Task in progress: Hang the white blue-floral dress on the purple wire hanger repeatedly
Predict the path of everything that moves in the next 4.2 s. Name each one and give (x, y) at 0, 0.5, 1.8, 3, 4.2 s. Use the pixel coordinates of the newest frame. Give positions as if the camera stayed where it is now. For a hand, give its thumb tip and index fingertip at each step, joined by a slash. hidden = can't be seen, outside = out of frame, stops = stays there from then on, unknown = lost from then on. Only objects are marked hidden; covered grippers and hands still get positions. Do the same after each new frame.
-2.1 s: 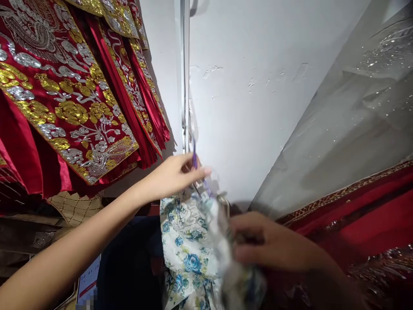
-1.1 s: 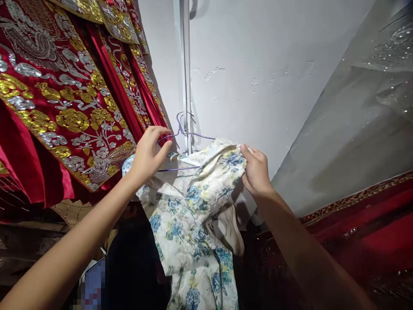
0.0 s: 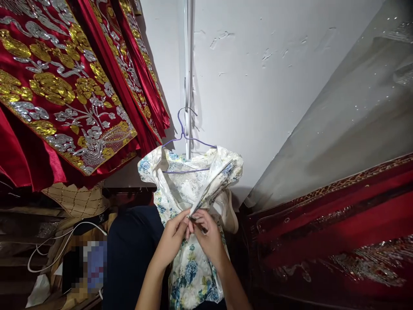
white blue-floral dress: (192, 215) (191, 211) (198, 216) (200, 240) (193, 224)
left hand: (192, 218)/(197, 216) (192, 155)/(174, 152) (184, 192)/(179, 184) (224, 288)/(233, 292) (142, 205)/(143, 209)
right hand: (193, 224)/(192, 217) (197, 212)/(195, 215) (285, 160)/(277, 170) (213, 205)/(204, 201) (216, 175)/(221, 178)

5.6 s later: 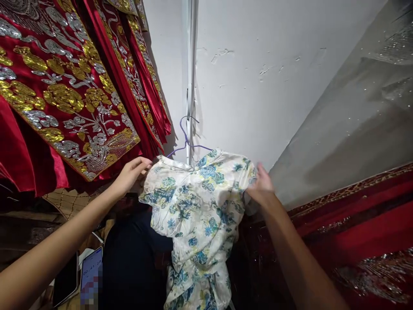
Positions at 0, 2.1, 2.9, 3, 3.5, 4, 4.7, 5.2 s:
white blue-floral dress: (199, 222) (186, 224) (184, 222) (184, 224) (182, 231) (184, 221) (180, 227) (180, 227)
purple wire hanger: (188, 146) (204, 151) (195, 154) (194, 155) (193, 160) (192, 147) (188, 157) (188, 157)
left hand: (153, 162)/(153, 165) (146, 219)/(173, 216) (177, 244)/(175, 237) (181, 244)/(180, 241) (169, 252)/(168, 254) (177, 247)/(176, 250) (191, 254)/(189, 257) (187, 258)/(184, 247)
right hand: (256, 157)/(238, 161) (210, 141)/(209, 147) (197, 141)/(200, 149) (194, 144)/(197, 152) (197, 148)/(200, 157) (197, 133)/(198, 143) (187, 223)/(193, 229) (189, 227)/(190, 231)

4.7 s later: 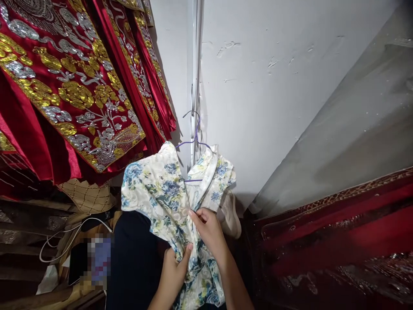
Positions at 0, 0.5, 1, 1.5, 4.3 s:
white blue-floral dress: (184, 220) (184, 220) (178, 222) (193, 220) (196, 269)
left hand: (193, 246)/(192, 249) (190, 249)/(187, 239) (164, 237)/(152, 231) (191, 242)/(192, 252) (173, 252)/(172, 252)
right hand: (191, 216)/(196, 222) (193, 220)/(194, 224) (196, 223)/(200, 238) (191, 232)/(192, 250) unknown

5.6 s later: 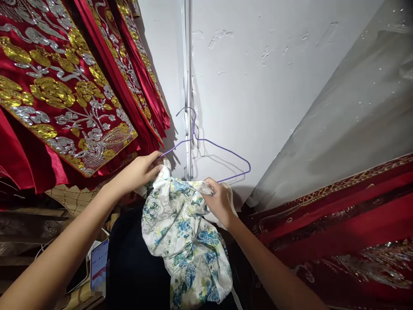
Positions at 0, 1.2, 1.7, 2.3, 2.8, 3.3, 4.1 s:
white blue-floral dress: (188, 237) (203, 210) (199, 209) (198, 236) (181, 225) (192, 220) (192, 218)
purple wire hanger: (199, 153) (193, 135) (193, 135) (170, 165) (143, 155) (183, 151) (183, 151)
left hand: (163, 166)/(165, 159) (156, 155)/(162, 156) (147, 152)/(158, 152) (182, 175)/(182, 175) (139, 145)/(132, 119) (190, 209)/(191, 197) (195, 214)/(199, 213)
right hand: (201, 189)/(205, 194) (265, 148)/(255, 150) (258, 147)/(244, 152) (230, 309)/(210, 255) (217, 161)/(211, 170) (248, 161)/(239, 162) (196, 212)/(194, 208)

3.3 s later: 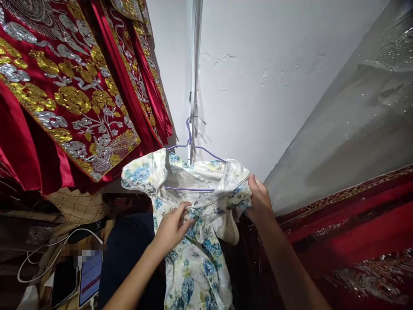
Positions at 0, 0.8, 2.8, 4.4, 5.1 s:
white blue-floral dress: (194, 228) (193, 226) (195, 224) (201, 249) (199, 258)
left hand: (192, 217)/(193, 204) (197, 222)/(201, 221) (178, 169)/(165, 157) (176, 237)/(164, 240) (182, 269)/(200, 266)
right hand: (249, 171)/(240, 172) (197, 221)/(195, 216) (281, 198)/(279, 208) (223, 204)/(220, 209) (216, 183)/(224, 188)

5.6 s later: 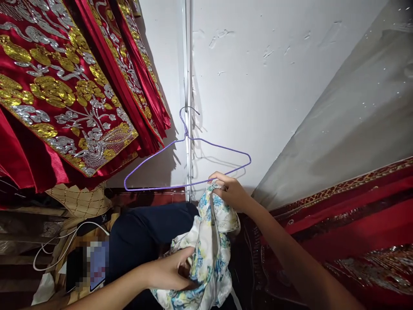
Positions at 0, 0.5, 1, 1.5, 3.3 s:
white blue-floral dress: (206, 250) (195, 236) (190, 236) (190, 240) (192, 214)
left hand: (199, 291)/(204, 270) (170, 231)/(170, 230) (161, 202)/(155, 207) (146, 202)/(149, 185) (149, 160)/(151, 160)
right hand: (216, 190)/(211, 186) (220, 179)/(223, 186) (217, 183)/(226, 188) (226, 178)/(233, 185) (251, 144)/(231, 151)

